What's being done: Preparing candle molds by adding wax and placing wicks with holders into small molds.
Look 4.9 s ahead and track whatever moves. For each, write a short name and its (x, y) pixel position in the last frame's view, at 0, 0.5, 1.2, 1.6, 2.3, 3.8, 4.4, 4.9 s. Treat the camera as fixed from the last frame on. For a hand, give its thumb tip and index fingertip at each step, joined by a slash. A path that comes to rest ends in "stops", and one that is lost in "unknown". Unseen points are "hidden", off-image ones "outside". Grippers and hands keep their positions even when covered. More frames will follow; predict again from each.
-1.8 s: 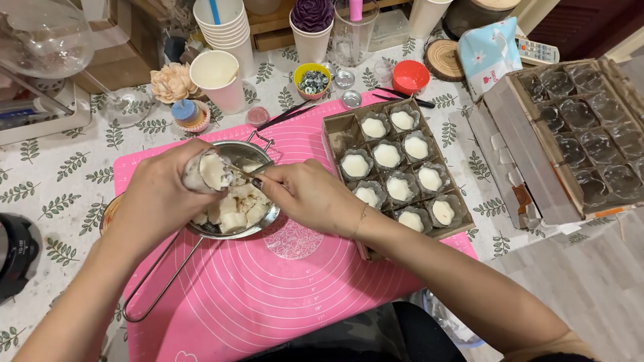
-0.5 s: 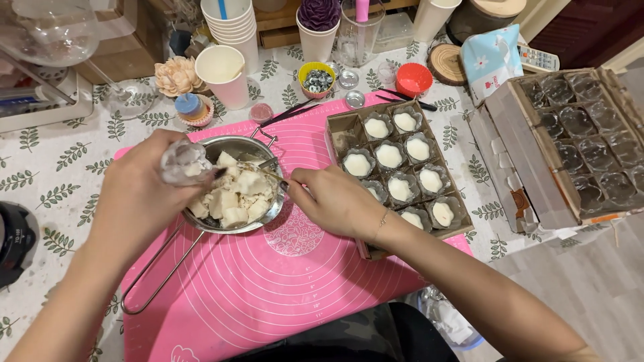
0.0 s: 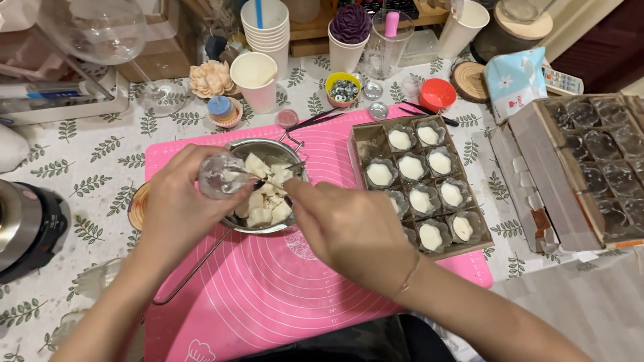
small faceted glass cup: (221, 176) (234, 178) (220, 162) (222, 169) (223, 178) (230, 188) (224, 203) (235, 218)
thin gold spoon with white handle: (268, 182) (264, 191) (258, 173) (257, 173) (260, 182) (267, 180) (263, 200) (263, 203)
left hand: (251, 185)/(227, 157) (246, 185)/(224, 157) (250, 169)/(223, 148) (246, 181)/(231, 167) (252, 194)/(239, 164) (249, 218)/(254, 193) (241, 236)/(252, 206) (239, 253)/(258, 223)
right hand: (298, 208)/(292, 187) (296, 236)/(290, 207) (289, 203)/(288, 192) (294, 211)/(280, 171) (304, 213)/(287, 181) (321, 204)/(290, 172) (291, 216)/(302, 193) (292, 215)/(298, 201)

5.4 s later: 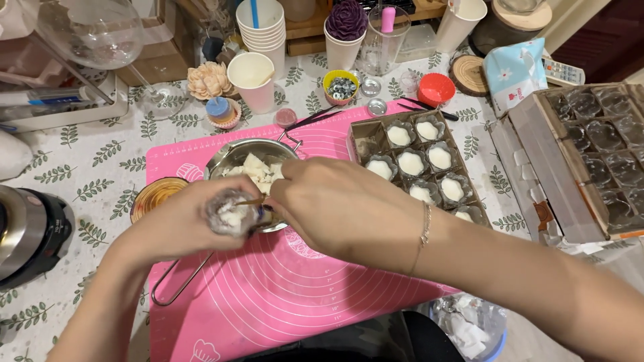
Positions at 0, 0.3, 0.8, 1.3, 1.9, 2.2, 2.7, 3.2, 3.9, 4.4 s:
small faceted glass cup: (231, 213) (220, 199) (226, 218) (221, 203) (224, 205) (223, 205) (237, 220) (222, 222) (238, 220) (234, 224)
thin gold spoon with white handle: (257, 202) (261, 200) (252, 206) (258, 202) (265, 204) (255, 204) (265, 210) (253, 213) (275, 223) (274, 216)
left hand: (242, 246)/(256, 214) (239, 231)/(246, 196) (230, 250)/(250, 217) (234, 235)/(246, 203) (240, 235)/(245, 204) (245, 226)/(244, 192) (249, 246)/(262, 209) (235, 250)/(248, 213) (245, 246)/(260, 206) (242, 254)/(260, 212)
right hand: (289, 207)/(299, 206) (288, 215)/(300, 204) (299, 212)/(295, 207) (297, 213)/(302, 208) (290, 213)/(299, 215) (278, 216)/(292, 211) (292, 207)/(289, 204) (290, 212)/(277, 208) (299, 227)/(308, 219) (305, 210)/(299, 206)

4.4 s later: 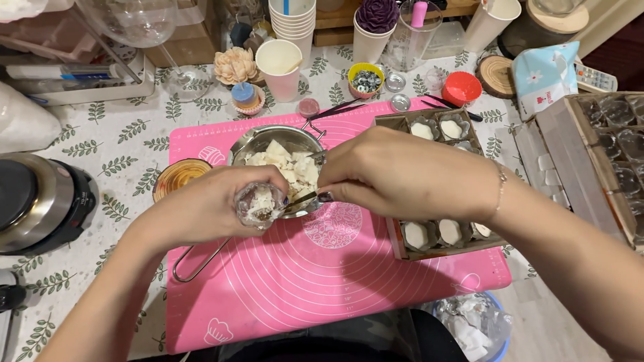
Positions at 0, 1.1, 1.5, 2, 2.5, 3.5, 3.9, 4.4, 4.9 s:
small faceted glass cup: (259, 205) (247, 156) (267, 159) (265, 160) (252, 146) (257, 155) (253, 160) (254, 169) (257, 165)
thin gold spoon with white handle: (304, 198) (275, 160) (310, 173) (312, 170) (308, 170) (301, 181) (304, 188) (285, 184) (284, 181)
left hand: (264, 235)/(284, 196) (257, 186)/(245, 131) (255, 177)/(269, 118) (260, 181)/(265, 138) (234, 119)/(257, 126) (241, 125)/(255, 137) (241, 131)/(241, 148) (246, 136)/(256, 151) (248, 136)/(261, 152)
right hand: (336, 195)/(328, 190) (296, 167)/(304, 168) (329, 183)/(325, 178) (327, 178)/(324, 175) (310, 183)/(310, 170) (319, 190)/(317, 195) (325, 199)/(323, 203) (303, 191)/(301, 200) (296, 187)/(298, 198)

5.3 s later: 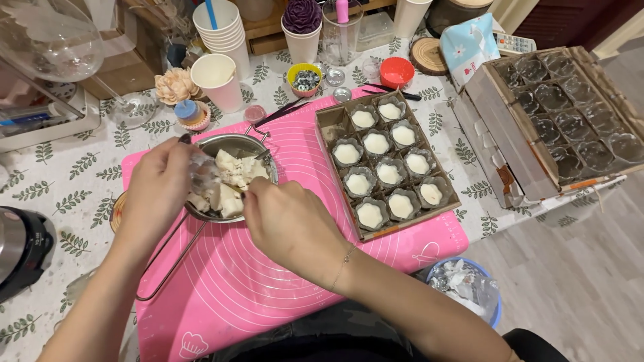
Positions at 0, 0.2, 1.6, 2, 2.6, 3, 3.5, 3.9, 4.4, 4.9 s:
small faceted glass cup: (202, 172) (204, 169) (178, 199) (176, 199) (185, 200) (188, 191) (186, 189) (183, 187) (184, 186) (178, 181)
thin gold spoon with white handle: (238, 189) (227, 189) (200, 199) (211, 209) (223, 206) (228, 201) (215, 204) (214, 205) (219, 199) (208, 198)
left hand: (181, 146)/(200, 156) (185, 145)/(203, 155) (178, 160)/(200, 184) (184, 162)/(201, 187) (192, 167)/(206, 187) (187, 162)/(207, 181) (179, 163)/(200, 172) (177, 166)/(196, 175) (168, 157)/(193, 163) (170, 162)/(194, 167)
right hand: (247, 196)/(258, 205) (237, 198)/(250, 206) (238, 222)/(235, 210) (235, 219)/(238, 223) (246, 214)/(242, 208) (249, 209)/(245, 209) (229, 213)/(231, 217) (227, 217)/(228, 214) (237, 210)/(244, 219) (221, 210)/(224, 211)

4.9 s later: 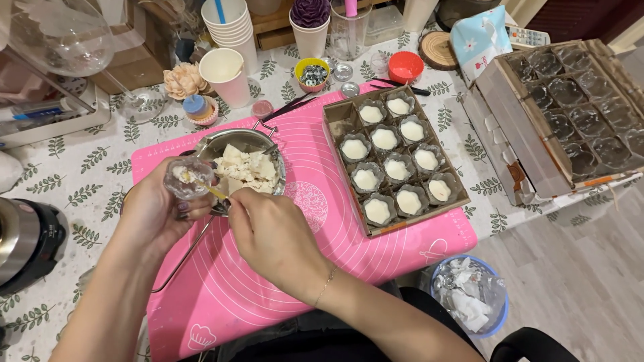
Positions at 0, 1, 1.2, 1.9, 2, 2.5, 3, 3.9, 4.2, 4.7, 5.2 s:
small faceted glass cup: (189, 179) (196, 173) (193, 171) (150, 172) (122, 181) (130, 208) (133, 219) (139, 210) stops
small faceted glass cup: (366, 178) (366, 178) (366, 178) (366, 178) (366, 178) (366, 178) (366, 178) (366, 178) (366, 178) (366, 178) (373, 195)
thin gold spoon with white handle: (219, 195) (223, 194) (224, 192) (278, 189) (282, 205) (285, 213) (288, 220) (321, 224) (424, 203) (486, 224) (464, 206)
left hand: (181, 160)/(205, 165) (175, 163)/(204, 157) (172, 164)/(198, 157) (117, 181)/(144, 162) (105, 199)/(118, 172) (138, 222)/(104, 209) (138, 231)/(68, 208) (208, 317)/(157, 263) (350, 235)/(320, 186) (392, 185)/(359, 129) (393, 188)/(350, 128)
right hand: (233, 207)/(235, 208) (240, 205)/(234, 218) (239, 204)/(233, 212) (295, 220)/(292, 198) (299, 233)/(295, 215) (303, 239)/(302, 229) (299, 244)/(300, 232) (335, 248)/(307, 241) (425, 233)/(409, 213) (485, 254)/(467, 232) (469, 234)/(449, 218)

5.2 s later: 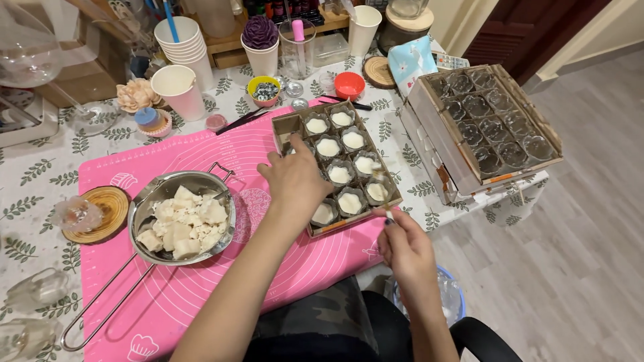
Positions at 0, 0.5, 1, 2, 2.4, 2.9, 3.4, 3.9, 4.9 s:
small faceted glass cup: (313, 197) (311, 213) (232, 225) (154, 235) (166, 227) (152, 219) (137, 209) (143, 212) (143, 215)
thin gold spoon with white handle: (385, 202) (333, 181) (261, 193) (139, 244) (143, 222) (146, 206) (186, 189) (139, 202) (152, 214)
left hand: (328, 189)/(288, 136) (302, 231)/(272, 166) (236, 252)/(207, 207) (156, 243)/(111, 223) (168, 231)/(135, 213) (162, 221)/(132, 204) (125, 222)/(105, 189) (147, 224)/(125, 194) (150, 218)/(123, 191)
right hand: (389, 225)/(375, 213) (338, 206)/(324, 188) (270, 218)/(253, 207) (179, 282)/(172, 267) (178, 229)/(182, 225) (159, 203)/(168, 204) (200, 194)/(205, 189) (182, 217)/(160, 195) (176, 230)/(182, 226)

